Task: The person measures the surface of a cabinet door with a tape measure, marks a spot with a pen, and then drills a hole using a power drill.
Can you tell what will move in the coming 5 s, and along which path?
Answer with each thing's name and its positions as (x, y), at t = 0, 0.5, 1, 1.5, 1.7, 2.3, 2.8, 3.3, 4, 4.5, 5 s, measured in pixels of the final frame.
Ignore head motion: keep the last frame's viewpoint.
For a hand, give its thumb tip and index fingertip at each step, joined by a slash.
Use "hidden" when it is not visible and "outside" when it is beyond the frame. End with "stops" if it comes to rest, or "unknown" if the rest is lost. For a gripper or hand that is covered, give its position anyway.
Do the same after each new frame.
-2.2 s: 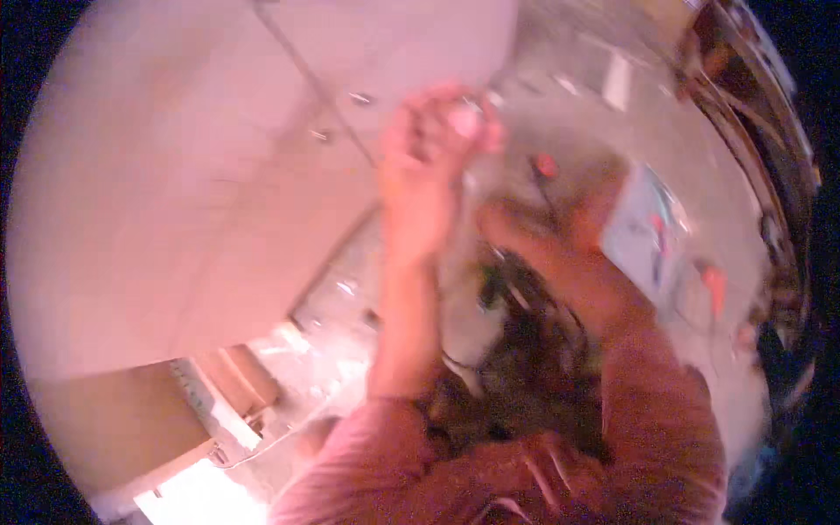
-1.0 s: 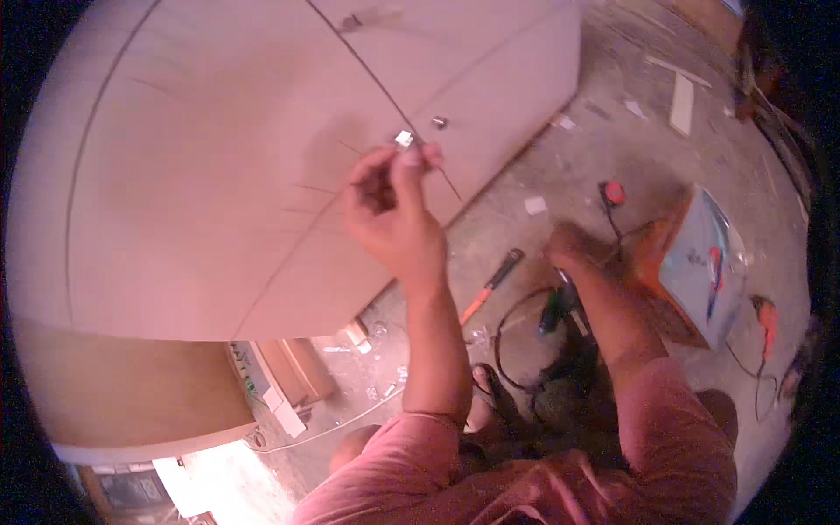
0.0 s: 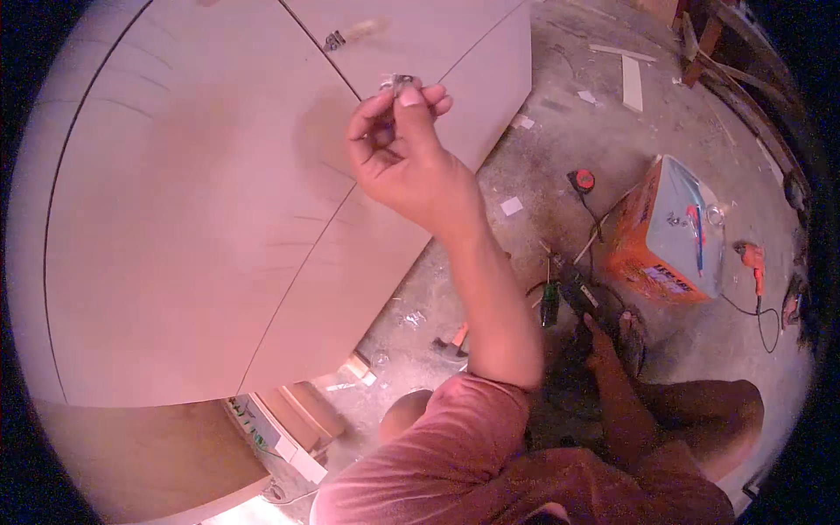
black corded power drill: (585, 299) (626, 306) (716, 182) (640, 130) (607, 124) (531, 138) (521, 134) (521, 133) (518, 135) (514, 132) (513, 129)
small metal hasp staple: (400, 83) (343, 53) (314, 66) (308, 72) (306, 74) (306, 67) stops
left hand: (402, 91)/(387, 96) (334, 71)/(331, 65) (312, 82)/(316, 76) (309, 86)/(312, 93) (305, 93)/(307, 91) (302, 87)/(304, 83) stops
right hand: (580, 328)/(579, 320) (628, 310)/(614, 285) (755, 318)/(686, 225) (632, 256)/(586, 193) (622, 241)/(585, 180) (575, 236)/(570, 159) (567, 228)/(558, 153) (571, 222)/(569, 134) (571, 226)/(565, 125) (560, 215)/(562, 132) (556, 232)/(554, 144)

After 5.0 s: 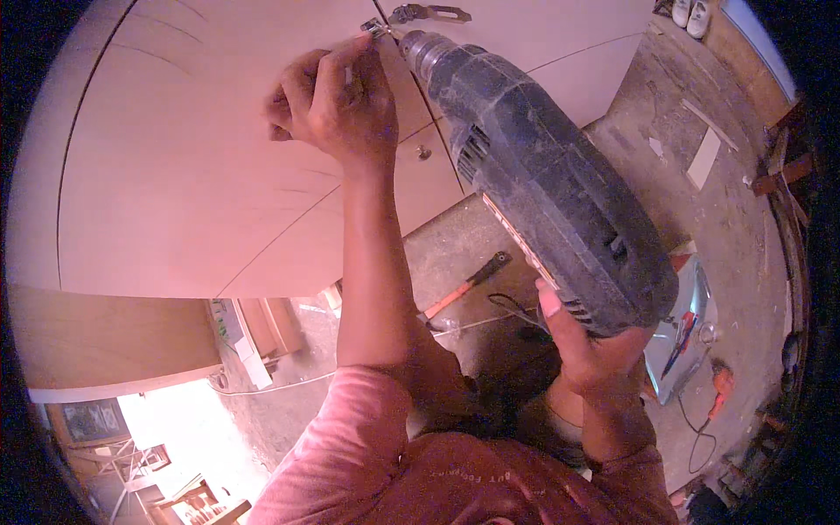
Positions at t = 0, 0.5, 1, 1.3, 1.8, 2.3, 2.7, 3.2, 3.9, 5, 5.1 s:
right hand: (539, 303)/(588, 220) (551, 289)/(585, 227) (554, 286)/(579, 233) (558, 284)/(575, 235) (560, 284)/(573, 237) (556, 283)/(581, 226) (558, 284)/(580, 223) (538, 301)/(577, 231) (522, 301)/(576, 224) (537, 302)/(584, 241) (538, 300)/(588, 242)

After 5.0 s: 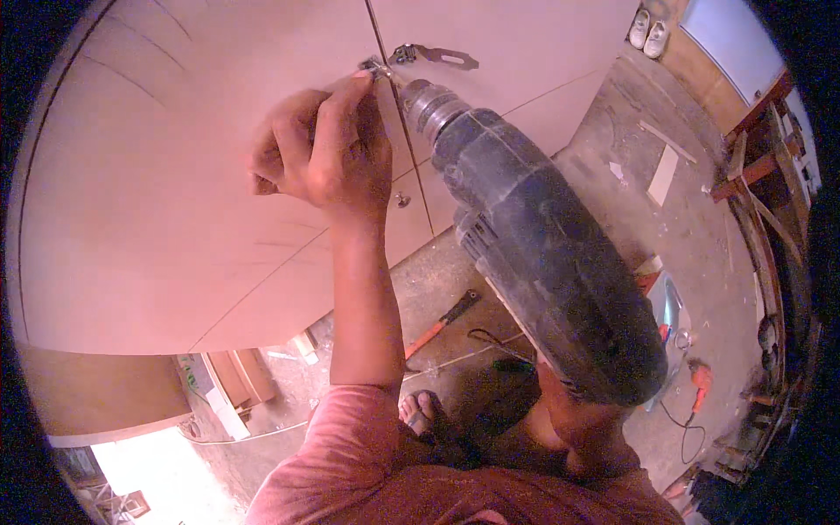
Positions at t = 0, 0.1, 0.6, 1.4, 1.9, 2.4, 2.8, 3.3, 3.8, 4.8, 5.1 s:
black corded power drill: (549, 249) (551, 248) (555, 245) (554, 243) (553, 245) (551, 243) (547, 241) (553, 238) (545, 236) (541, 234) (537, 235)
right hand: (535, 348)/(577, 288) (536, 346)/(581, 288) (543, 345)/(577, 286) (547, 343)/(610, 285) (546, 339)/(612, 277) (601, 344)/(624, 264) (562, 330)/(627, 276) (553, 330)/(611, 275) (606, 316)/(603, 258) (527, 337)/(597, 248) (544, 315)/(589, 247)

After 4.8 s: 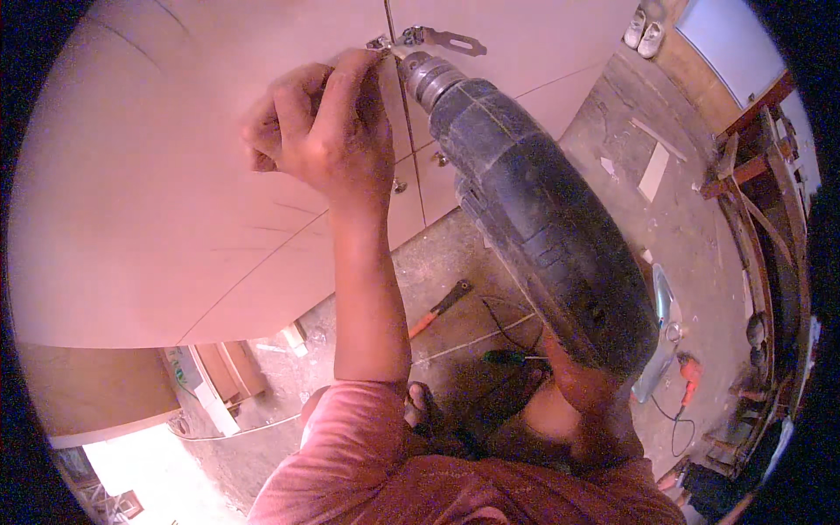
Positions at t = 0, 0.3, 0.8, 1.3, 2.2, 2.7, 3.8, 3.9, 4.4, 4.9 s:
black corded power drill: (545, 220) (538, 219) (609, 234) (665, 274) (676, 278) (670, 280) (665, 284) (661, 284) (658, 287) (669, 276)
small metal hasp staple: (378, 43) (379, 42) (363, 44) (348, 43) (353, 36) (348, 41) (354, 24) stops
hinged slotted metal hasp: (446, 41) (446, 41) (446, 41) (446, 41) (446, 41) (446, 41) (413, 39) (401, 40) (388, 41) (401, 14)
left hand: (366, 72)/(375, 63) (370, 71)/(375, 63) (367, 60)/(358, 58) (353, 53)/(349, 55) (357, 45)/(359, 49) (357, 47)/(347, 53) (381, 49)/(344, 52) (373, 56)/(341, 62) (344, 64)/(318, 64) (358, 37)/(346, 30)
right hand: (530, 325)/(600, 235) (547, 303)/(593, 233) (607, 342)/(641, 296) (688, 369)/(697, 319) (681, 378)/(682, 320) (677, 374)/(675, 320) (671, 376)/(671, 329) (667, 377)/(665, 326) (662, 377)/(662, 330) (675, 372)/(678, 320)

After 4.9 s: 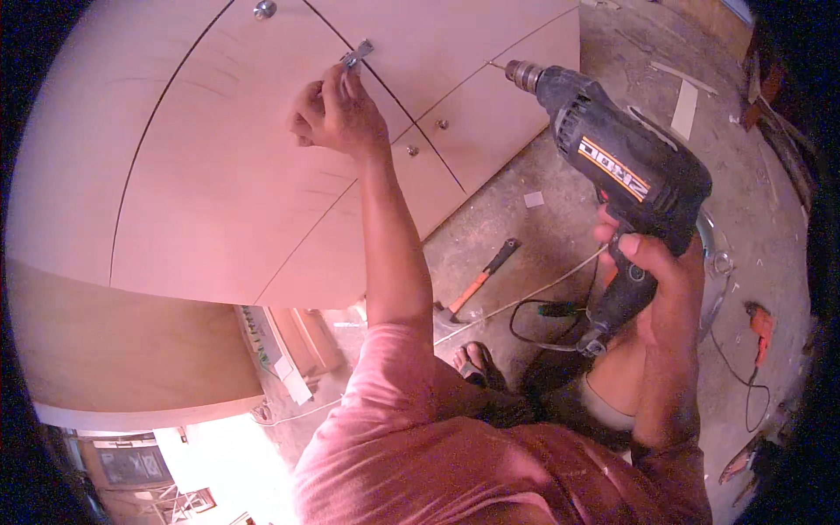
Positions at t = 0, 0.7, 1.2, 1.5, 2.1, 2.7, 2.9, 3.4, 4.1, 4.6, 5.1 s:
black corded power drill: (625, 163) (629, 154) (627, 156) (623, 158) (608, 161) (569, 249) (569, 257) (564, 262) stops
hinged slotted metal hasp: (357, 54) (356, 46) (355, 51) (356, 52) (334, 30) (334, 30) (334, 30) (338, 40) (341, 49) stops
left hand: (346, 72)/(336, 71) (341, 59)/(345, 57) (348, 61)/(339, 69) (346, 64)/(338, 72) (323, 63)/(305, 61) unknown
right hand: (631, 236)/(630, 192) (631, 236)/(624, 188) (629, 231)/(622, 188) (627, 235)/(621, 191) (620, 226)/(610, 191) (569, 254)/(555, 251) (567, 268)/(560, 262) (424, 103)/(433, 99) (374, 64)/(383, 66) stops

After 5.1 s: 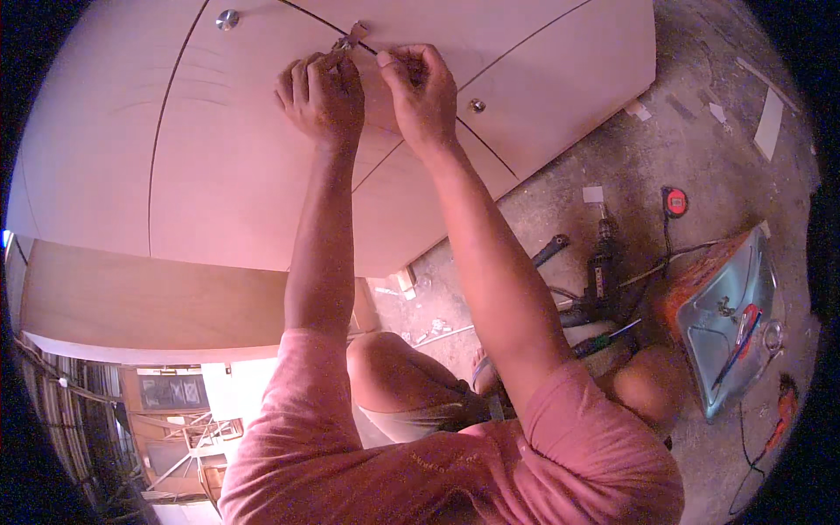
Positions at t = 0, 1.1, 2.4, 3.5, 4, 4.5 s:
hinged slotted metal hasp: (352, 37) (369, 37) stops
left hand: (340, 52)/(332, 57) (354, 60)/(341, 55) (369, 54)/(344, 56) (360, 55)/(342, 56) (386, 49)/(368, 48) (361, 65)/(348, 63)
right hand: (378, 58)/(394, 62) (442, 186)/(445, 187) (458, 192)/(460, 192) stops

